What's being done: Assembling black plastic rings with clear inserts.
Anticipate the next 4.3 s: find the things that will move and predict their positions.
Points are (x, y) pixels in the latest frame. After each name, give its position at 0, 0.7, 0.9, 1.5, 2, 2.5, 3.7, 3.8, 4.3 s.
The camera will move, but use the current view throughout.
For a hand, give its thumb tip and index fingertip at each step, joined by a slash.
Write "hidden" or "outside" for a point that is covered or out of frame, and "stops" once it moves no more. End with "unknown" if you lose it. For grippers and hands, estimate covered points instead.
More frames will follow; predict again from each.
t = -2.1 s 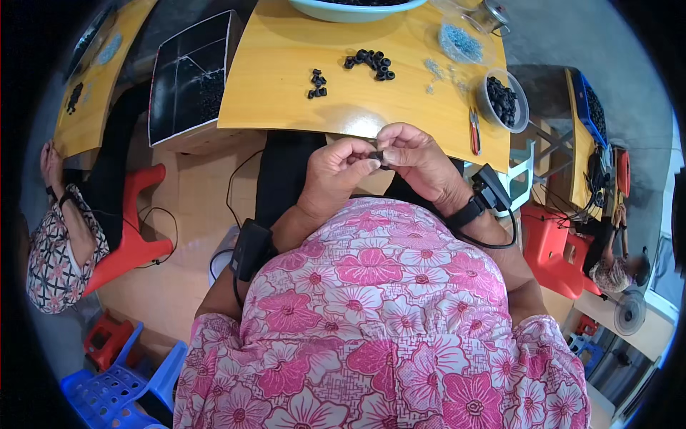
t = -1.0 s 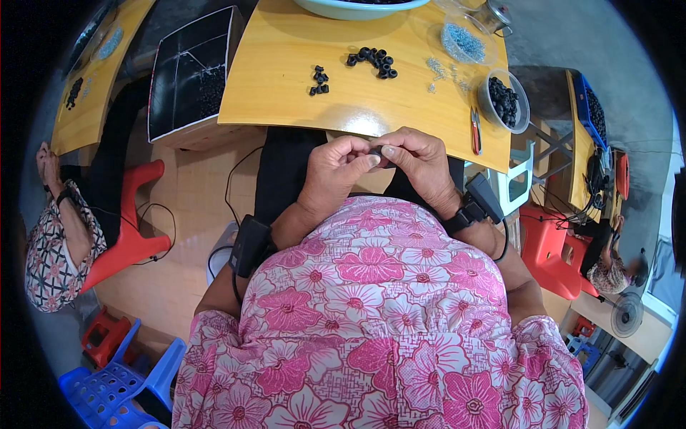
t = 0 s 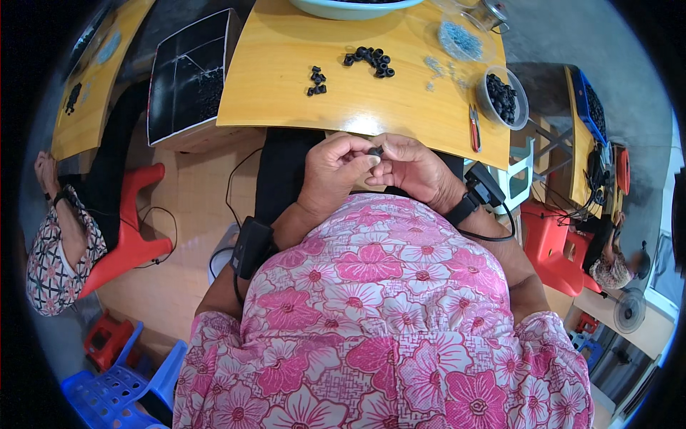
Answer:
left hand: (373, 161)/(373, 151) (377, 164)/(378, 136) (380, 167)/(380, 134) (381, 168)/(381, 135) (379, 163)/(382, 136) (380, 163)/(383, 133) (379, 161)/(381, 138) (380, 160)/(382, 138) (372, 166)/(381, 145)
right hand: (389, 141)/(372, 146) (380, 151)/(371, 153) (380, 160)/(371, 147) (379, 161)/(373, 146) (379, 159)/(373, 144) (380, 161)/(374, 144) (376, 156)/(369, 146) (375, 155)/(369, 146) (480, 107)/(483, 99)

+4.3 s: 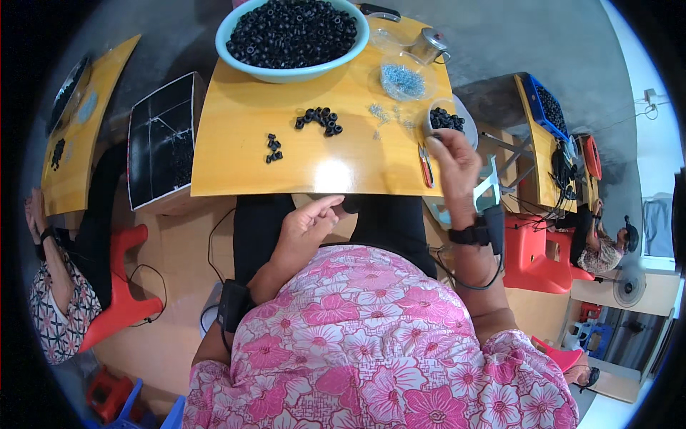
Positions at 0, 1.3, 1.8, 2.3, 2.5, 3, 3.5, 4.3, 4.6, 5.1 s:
black plastic ring: (338, 130) (341, 131) (331, 192) (334, 203) (332, 204) (334, 202) (334, 201) (333, 202) (331, 199) (324, 195)
tiny clear insert: hidden hidden hidden hidden hidden (380, 136) (378, 140) (378, 139) (382, 140) (331, 189)
left hand: (335, 220)/(341, 199) (330, 216)/(336, 199) (331, 204)/(332, 180) (334, 210)/(337, 196) (330, 210)/(333, 197) (332, 211)/(335, 200) (334, 212)/(336, 200) (333, 211)/(337, 200) (331, 209)/(335, 199) (325, 200)/(329, 193)
right hand: (429, 144)/(431, 136) (345, 141)/(347, 131) (338, 184)/(335, 195) (343, 197)/(342, 209) (353, 183)/(353, 187) (388, 141)/(390, 137) (386, 143)/(388, 141) (386, 141)/(385, 140) (390, 140)/(389, 142) (345, 191)/(340, 187)

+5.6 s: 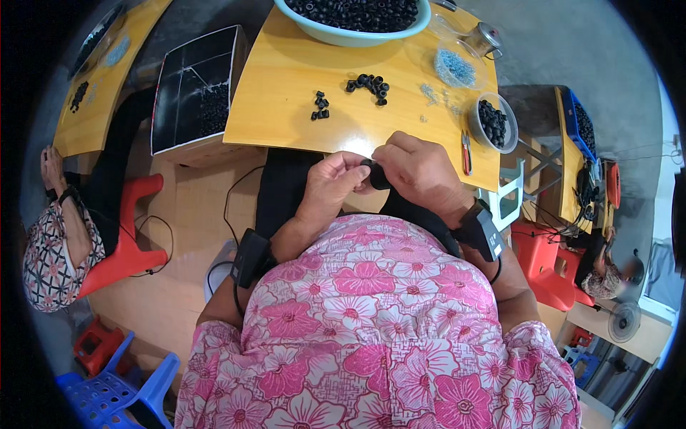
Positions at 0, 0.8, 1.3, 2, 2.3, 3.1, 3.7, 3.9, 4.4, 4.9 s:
black plastic ring: (382, 102) (382, 102) (382, 102) (373, 99) (369, 112) (384, 111) stops
small black plastic sleeve: hidden hidden hidden hidden hidden (381, 142) (381, 163) (380, 164) (377, 168) hidden
left hand: (364, 169)/(370, 163) (357, 164)/(366, 163) (356, 161)/(362, 160) (355, 162)/(361, 160) (357, 163)/(362, 161) (366, 171)/(368, 162) (374, 183)/(377, 171) stops
right hand: (385, 169)/(383, 161) (373, 178)/(364, 160) (382, 133)/(378, 123) (378, 101)/(375, 98) (372, 112)/(374, 113) (385, 144)/(376, 136) (385, 160)/(375, 155) (385, 160)/(375, 157) (381, 165)/(374, 160) (380, 168)/(374, 165)

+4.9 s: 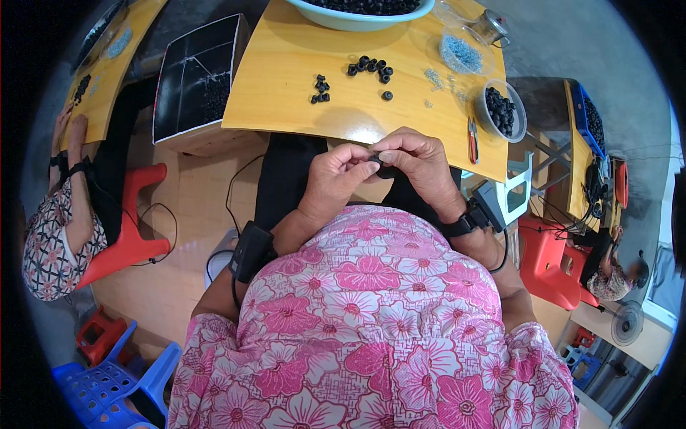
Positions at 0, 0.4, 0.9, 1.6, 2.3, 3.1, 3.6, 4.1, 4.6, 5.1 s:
left hand: (374, 168)/(375, 161) (371, 167)/(373, 160) (373, 167)/(375, 161) (372, 167)/(373, 161) (372, 167)/(374, 159) (371, 172)/(372, 161) (373, 173)/(375, 161) (372, 177)/(375, 165) (373, 176)/(377, 162) (385, 183)/(384, 144)
right hand: (382, 153)/(376, 150) (384, 153)/(376, 150) (384, 152)/(375, 148) (379, 156)/(373, 150) (381, 152)/(373, 151) (387, 158)/(374, 169) (388, 157)/(378, 171) (388, 160)/(379, 175) (387, 163)/(374, 171) (380, 174)/(375, 163)

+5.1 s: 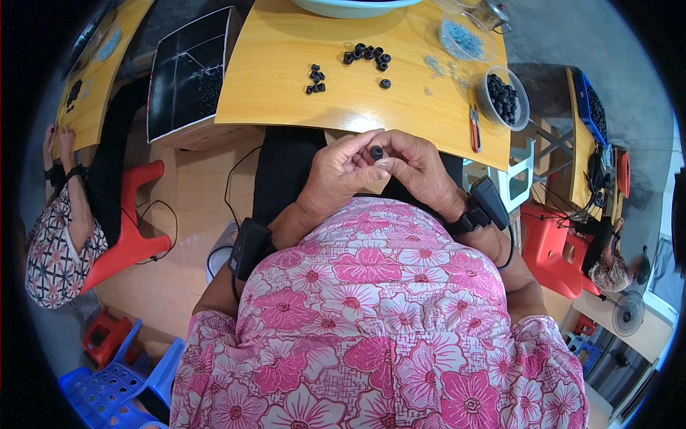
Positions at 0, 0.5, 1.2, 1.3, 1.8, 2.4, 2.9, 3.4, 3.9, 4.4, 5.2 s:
black plastic ring: (376, 152) (375, 153) (373, 154) (374, 157) (424, 113) hidden hidden hidden hidden hidden hidden
black plastic ring: (385, 84) (385, 84) (385, 84) (385, 84) (385, 84) (385, 84) (385, 85) (362, 121) (363, 133) (364, 145) (365, 146)
left hand: (385, 173)/(383, 134) (381, 172)/(381, 137) (379, 167)/(381, 140) (379, 169)/(382, 143) (378, 174)/(387, 145) (376, 166)/(383, 146) (366, 162)/(373, 141) (350, 147)/(355, 136) (360, 154)/(364, 149) stops
right hand: (379, 164)/(374, 153) (377, 163)/(372, 152) (379, 164)/(372, 153) (380, 164)/(373, 155) (420, 123)/(423, 114) (497, 97)/(504, 90) (385, 95)/(388, 82) (362, 132)/(359, 119) (369, 160)/(360, 144) (436, 105)/(437, 101) (435, 102)/(435, 99)

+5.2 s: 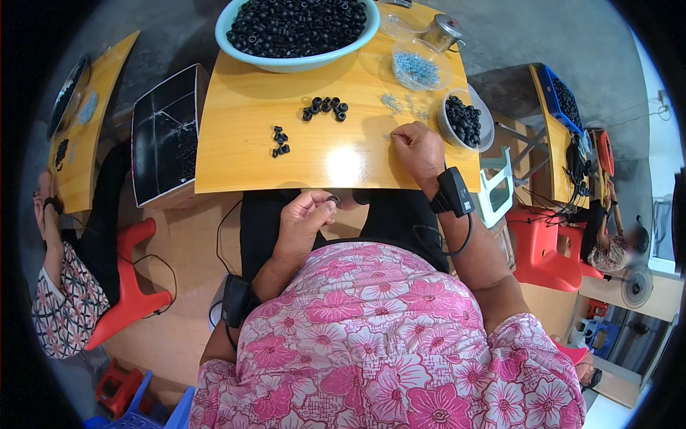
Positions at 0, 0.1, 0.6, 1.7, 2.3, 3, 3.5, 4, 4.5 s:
black plastic ring: (333, 199) (332, 199) (332, 196) (325, 195) (318, 191) (316, 191) (321, 193) (326, 199) (344, 212)
small black plastic sleeve: hidden hidden hidden hidden hidden hidden hidden (337, 152) (356, 190)
tiny clear insert: (389, 136) (389, 138) (364, 150) hidden hidden hidden hidden hidden hidden
left hand: (329, 203)/(333, 199) (329, 204)/(333, 200) (331, 200)/(335, 193) (325, 196)/(334, 195) (322, 197)/(328, 192) (320, 196)/(324, 190) (325, 200)/(329, 193) (329, 205)/(332, 197) (341, 213)/(346, 206)
right hand: (398, 138)/(398, 134) (399, 139)/(398, 135) (376, 152)/(375, 148) (338, 204)/(334, 192) (311, 137)/(304, 132) (298, 130)/(287, 126) (308, 137)/(301, 130) (338, 157)/(328, 152) (362, 187)/(351, 181)

